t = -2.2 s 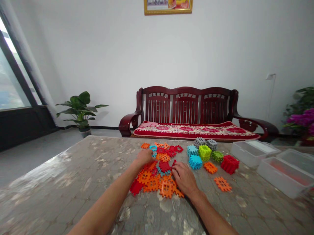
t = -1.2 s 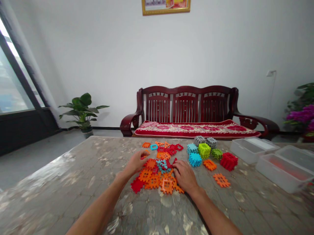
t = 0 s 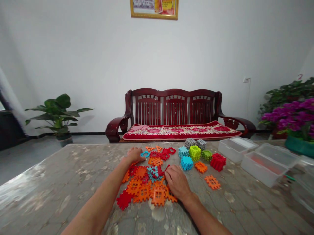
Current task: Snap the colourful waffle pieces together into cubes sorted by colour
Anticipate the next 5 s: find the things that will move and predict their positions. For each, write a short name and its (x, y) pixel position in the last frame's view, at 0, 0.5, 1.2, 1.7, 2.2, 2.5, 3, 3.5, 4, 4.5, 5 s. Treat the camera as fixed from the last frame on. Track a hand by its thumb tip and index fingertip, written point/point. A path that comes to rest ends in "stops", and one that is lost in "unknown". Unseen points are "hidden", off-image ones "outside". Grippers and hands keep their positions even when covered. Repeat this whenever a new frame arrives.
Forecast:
blue ring-centred waffle piece: (145, 155) (145, 156) (145, 158) (144, 158) (145, 157) (142, 159) (150, 164) (164, 170) (187, 159) stops
left hand: (143, 159)/(142, 154) (144, 161)/(142, 154) (143, 163)/(142, 157) (143, 163)/(142, 156) (143, 162)/(142, 155) (140, 157)/(141, 160) (154, 163)/(151, 165) (165, 168)/(160, 176) (117, 166)/(118, 161) (109, 170)/(110, 164) (111, 169)/(112, 165)
right hand: (166, 171)/(165, 178) (166, 171)/(165, 177) (167, 172)/(164, 177) (168, 174)/(164, 176) (168, 174)/(164, 176) (168, 174)/(164, 176) (167, 172)/(165, 165) (166, 176)/(162, 164) (188, 161)/(194, 152) (186, 162)/(193, 152) (187, 164)/(193, 152)

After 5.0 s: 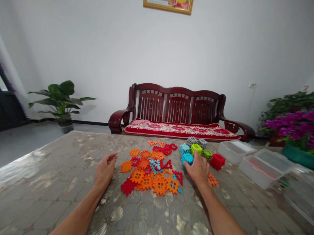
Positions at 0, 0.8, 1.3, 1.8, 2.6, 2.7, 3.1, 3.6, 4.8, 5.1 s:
pale blue triangular waffle piece: (156, 165) (156, 165) (156, 165) (155, 165) (155, 166) (156, 165) (186, 147) (185, 147) stops
pale blue triangular waffle piece: (157, 171) (157, 171) (157, 171) (157, 171) (157, 171) (157, 171) (157, 171) (157, 171) (154, 168) (159, 162)
left hand: (115, 158)/(116, 155) (116, 158)/(117, 155) (118, 159)/(119, 156) (129, 165)/(134, 163) stops
right hand: (187, 161)/(195, 150) (185, 162)/(195, 150) (185, 160)/(192, 150) (161, 168)/(159, 159) (163, 169)/(158, 166) (165, 167)/(161, 163) (191, 149)/(190, 144) (189, 148)/(189, 144) (159, 165)/(155, 162) (166, 159)/(163, 154)

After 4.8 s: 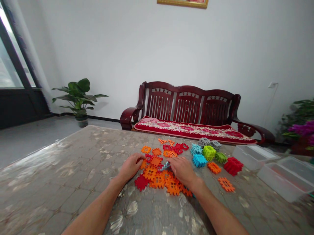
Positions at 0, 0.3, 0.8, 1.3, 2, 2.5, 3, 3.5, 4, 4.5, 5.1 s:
pale blue triangular waffle piece: (166, 166) (171, 161) (171, 160) (174, 153) (196, 147) stops
bright blue triangular waffle piece: (194, 193) (194, 193) (194, 193) (194, 193) (194, 193) (194, 193) (191, 182) (188, 174) (185, 168) (184, 169) (200, 157)
right hand: (171, 164)/(167, 161) (178, 158)/(175, 153) (172, 164)/(173, 162) (180, 157)/(178, 156) (201, 147)/(201, 147) (192, 177)/(186, 170) (190, 190)/(182, 175) (188, 175)/(180, 169) (192, 170)/(189, 164) (191, 173)/(190, 173) (206, 160)/(205, 160)

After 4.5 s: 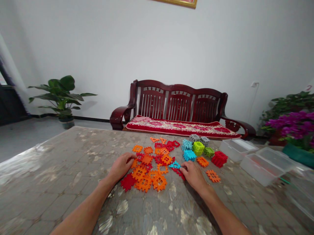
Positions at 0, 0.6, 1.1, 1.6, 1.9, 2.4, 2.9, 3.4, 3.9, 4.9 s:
bright blue triangular waffle piece: (175, 165) (189, 153) stops
pile of orange and red waffle pieces: (151, 165) (151, 165) (151, 165) (156, 166) (158, 165) (156, 166) (154, 167) (149, 167) (154, 168) (159, 166)
left hand: (133, 160)/(136, 159) (132, 160)/(136, 159) (133, 157)/(134, 152) (149, 154)/(149, 147) (176, 147)/(175, 141) unknown
right hand: (181, 168)/(180, 169) (195, 155)/(195, 156) (181, 163)/(179, 160) (179, 161)/(172, 162) (176, 165)/(171, 168) (174, 166)/(171, 171) (173, 165)/(171, 172) (173, 165)/(170, 163) (170, 166)/(170, 158) (173, 166)/(169, 159)

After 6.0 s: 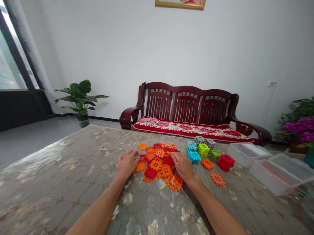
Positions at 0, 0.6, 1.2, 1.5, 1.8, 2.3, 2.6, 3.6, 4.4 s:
orange perforated waffle square: hidden (178, 169) (177, 169) (182, 158) (210, 155) (208, 162) stops
orange perforated waffle square: hidden (166, 170) (166, 170) (166, 170) (166, 170) (166, 170) (166, 170) (166, 170) (175, 161)
right hand: (173, 156)/(169, 155) (178, 171)/(177, 163) (178, 173)/(176, 163) (183, 162)/(184, 154) (208, 155)/(213, 153) (206, 164)/(213, 159) (205, 164)/(212, 160) (175, 170)/(173, 165) (177, 161)/(174, 158)

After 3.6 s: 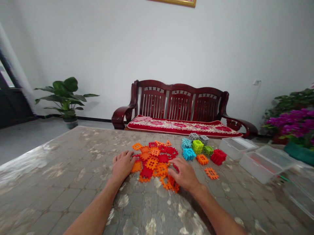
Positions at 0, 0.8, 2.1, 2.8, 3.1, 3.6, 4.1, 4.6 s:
orange perforated waffle square: (162, 169) (171, 159) (204, 150) (202, 158) stops
orange window-pattern waffle square: (211, 174) (211, 174) (211, 174) (211, 174) (211, 173) (192, 166) stops
right hand: (171, 168)/(169, 163) (172, 159)/(169, 156) (202, 151)/(207, 144) (209, 162)/(211, 158) (213, 176)/(214, 175) (197, 172)/(193, 169) (171, 170)/(168, 164) (152, 171)/(149, 165)

